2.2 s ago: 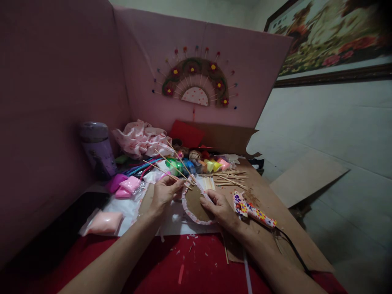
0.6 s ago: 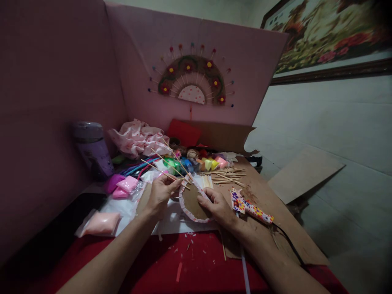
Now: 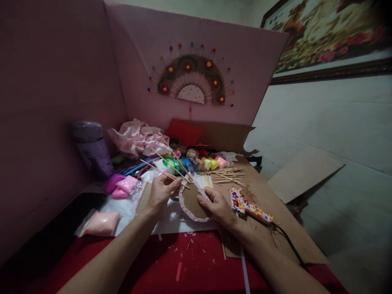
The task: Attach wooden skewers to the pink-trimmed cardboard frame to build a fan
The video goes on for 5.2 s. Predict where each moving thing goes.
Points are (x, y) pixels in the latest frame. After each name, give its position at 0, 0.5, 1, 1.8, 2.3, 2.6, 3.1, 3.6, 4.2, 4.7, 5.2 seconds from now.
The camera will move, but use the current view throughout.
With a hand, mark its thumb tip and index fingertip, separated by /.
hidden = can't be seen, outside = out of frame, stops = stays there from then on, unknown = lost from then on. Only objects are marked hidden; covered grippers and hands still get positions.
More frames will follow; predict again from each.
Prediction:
right hand: (197, 196)/(199, 200) (198, 196)/(199, 200) (196, 197)/(198, 200) (195, 200)/(195, 199) (195, 201)/(194, 199) (194, 201)/(193, 199) (194, 201)/(193, 199) (194, 200)/(194, 199) (188, 196)/(187, 192) (191, 205)/(190, 193) (191, 206)/(191, 195)

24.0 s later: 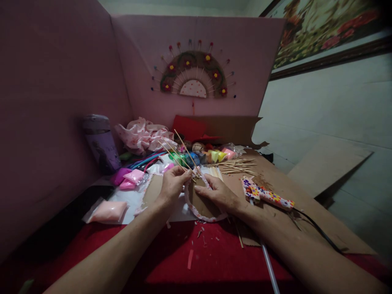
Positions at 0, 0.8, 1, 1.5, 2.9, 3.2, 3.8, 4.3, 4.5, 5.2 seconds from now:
right hand: (195, 188)/(193, 183) (195, 187)/(193, 184) (195, 187)/(193, 184) (194, 188)/(192, 184) (196, 185)/(195, 181) (196, 183)/(195, 180) (197, 180)/(195, 180) (198, 180)/(195, 176) stops

